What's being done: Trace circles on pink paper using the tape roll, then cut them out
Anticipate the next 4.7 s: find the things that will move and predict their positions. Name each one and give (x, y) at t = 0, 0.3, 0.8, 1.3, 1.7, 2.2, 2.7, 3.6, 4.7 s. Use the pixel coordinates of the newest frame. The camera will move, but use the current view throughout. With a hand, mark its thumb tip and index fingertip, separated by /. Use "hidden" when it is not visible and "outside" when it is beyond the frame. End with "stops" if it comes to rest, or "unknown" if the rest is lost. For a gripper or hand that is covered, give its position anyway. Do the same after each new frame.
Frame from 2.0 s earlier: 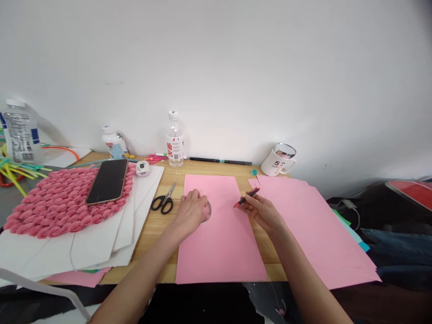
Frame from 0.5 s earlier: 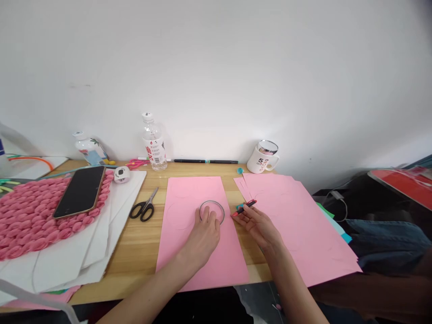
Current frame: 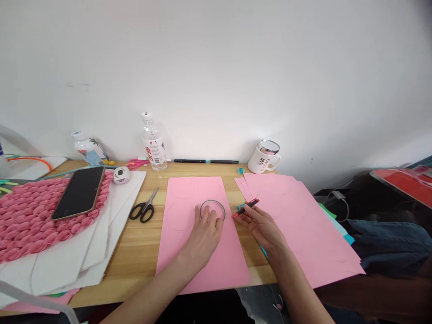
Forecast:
red and black pen: (246, 208) (235, 183) (214, 182) (214, 181) (231, 187) (245, 207) (252, 223) (240, 239) (230, 253)
left hand: (210, 231)/(216, 222) (216, 220)/(223, 211) (216, 221)/(223, 209) (215, 219)/(222, 211) (216, 218)/(224, 212) (221, 217)/(221, 217) (223, 216)/(222, 219) (216, 220)/(223, 219) (218, 220)/(223, 219)
right hand: (246, 205)/(247, 206) (231, 182)/(238, 180) (212, 187)/(212, 175) (213, 187)/(210, 174) (227, 191)/(230, 179) (238, 209)/(246, 204) (241, 224)/(247, 220) (228, 235)/(233, 235) (226, 248)/(223, 247)

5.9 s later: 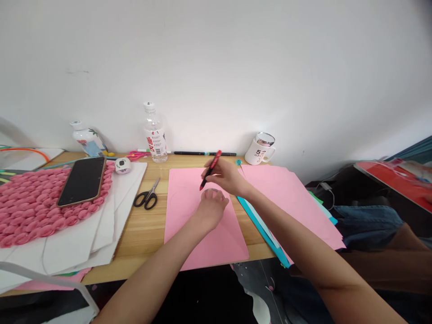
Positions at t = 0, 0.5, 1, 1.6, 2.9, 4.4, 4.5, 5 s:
white tape roll: (213, 201) hidden hidden (213, 200) (190, 188) (186, 212) stops
red and black pen: (211, 170) (187, 192) (186, 183) (219, 172) (218, 217) (195, 178) (191, 179) (190, 180)
pink paper sheet with traced circles: (200, 212) (200, 212) (200, 212) (200, 212) (199, 199) (200, 195) stops
left hand: (213, 212)/(223, 206) (222, 203)/(226, 198) unknown
right hand: (209, 178)/(208, 169) (196, 198)/(187, 198) (193, 188)/(188, 186) (217, 176)/(217, 170) (214, 217)/(215, 211) (191, 178)/(194, 174) (187, 179)/(190, 173) (188, 182)/(191, 173)

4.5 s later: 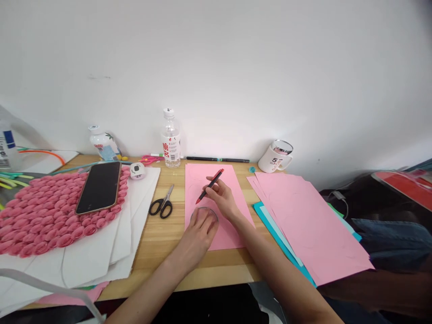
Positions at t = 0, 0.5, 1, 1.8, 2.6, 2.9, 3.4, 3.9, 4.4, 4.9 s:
red and black pen: (210, 186) (208, 187) (202, 190) (203, 186) (242, 213) (247, 224) (244, 229) (237, 250) (219, 276) (213, 275)
left hand: (206, 232)/(219, 223) (200, 233)/(217, 223) (200, 232)/(217, 223) (201, 231)/(219, 225) (208, 229)/(220, 226) (213, 229)/(219, 229) (207, 227)/(220, 229) (202, 230)/(216, 231) (203, 233)/(210, 236) (202, 233)/(214, 230)
right hand: (207, 188)/(208, 180) (207, 190)/(208, 179) (201, 193)/(200, 182) (203, 190)/(199, 182) (235, 216)/(239, 212) (239, 225)/(244, 222) (234, 229)/(237, 226) (228, 244)/(224, 243) (212, 270)/(205, 266) (213, 273)/(197, 272)

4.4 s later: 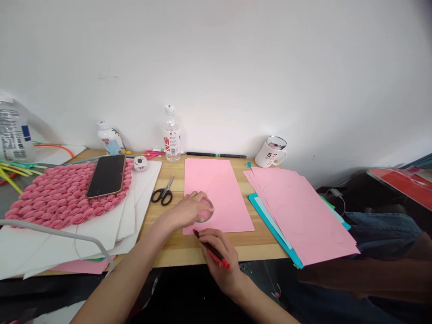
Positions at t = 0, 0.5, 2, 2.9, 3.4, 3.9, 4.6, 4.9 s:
white tape roll: (201, 211) (201, 210) (200, 210) hidden hidden hidden (230, 204) (233, 205)
red and black pen: (211, 249) (206, 248) (238, 201) (170, 199) (188, 178) (250, 195) (256, 197) (261, 195)
right hand: (205, 245)/(199, 241) (206, 247)/(192, 245) (226, 205)/(228, 200) (176, 210)/(177, 204) (188, 184)/(190, 178) (249, 192)/(249, 191) (257, 195)/(255, 195) (261, 195)/(260, 194)

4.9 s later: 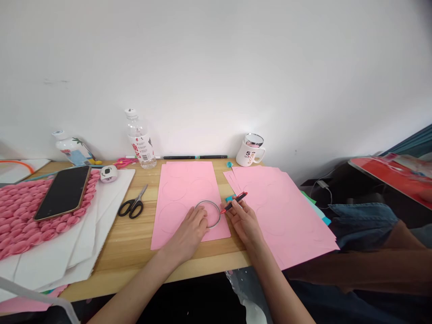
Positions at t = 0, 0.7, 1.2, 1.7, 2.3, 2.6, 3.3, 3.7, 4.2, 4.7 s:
red and black pen: (234, 202) (231, 185) (204, 183) (217, 181) (241, 208) (240, 225) (204, 259) (209, 263) (218, 258) (241, 185)
left hand: (208, 226)/(208, 230) (202, 223)/(220, 218) (203, 224)/(219, 218) (204, 221)/(216, 221) (215, 221)/(216, 223) (215, 223)/(218, 222) (213, 223)/(215, 224) (213, 223)/(217, 220) (212, 223)/(218, 220) (206, 224)/(214, 225)
right hand: (233, 202)/(234, 200) (225, 186)/(230, 181) (202, 190)/(200, 176) (213, 187)/(213, 176) (232, 209)/(240, 205) (229, 225)/(235, 222) (211, 253)/(201, 249) (208, 259)/(195, 256) (214, 259)/(206, 256) (230, 190)/(235, 183)

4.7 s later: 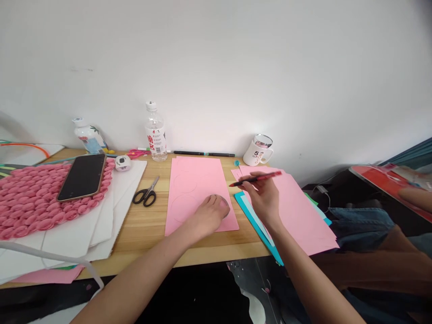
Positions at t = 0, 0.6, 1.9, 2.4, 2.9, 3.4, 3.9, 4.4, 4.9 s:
white tape roll: (217, 207) hidden (216, 207) (216, 207) (199, 180) (184, 183) (182, 182) (178, 179) (193, 195)
red and black pen: (255, 179) (190, 195) (242, 178) (258, 216) (245, 219) (232, 214) (232, 203) (248, 196) (341, 225)
pink paper sheet with traced circles: (200, 193) (200, 193) (200, 193) (200, 193) (200, 193) (201, 193) (201, 194) (209, 192) (287, 212)
left hand: (217, 215)/(224, 217) (220, 215)/(228, 211) (215, 213)/(223, 216) (221, 219)/(216, 221) (195, 191)/(194, 192) (184, 191)/(184, 191) (180, 190)/(181, 191) (178, 190)/(178, 189) (192, 204)/(194, 206)
right hand: (244, 183)/(249, 177) (196, 204)/(191, 201) (234, 181)/(239, 180) (247, 208)/(245, 205) (234, 219)/(236, 217) (233, 215)/(227, 211) (230, 201)/(228, 197) (239, 188)/(244, 194) (318, 217)/(325, 220)

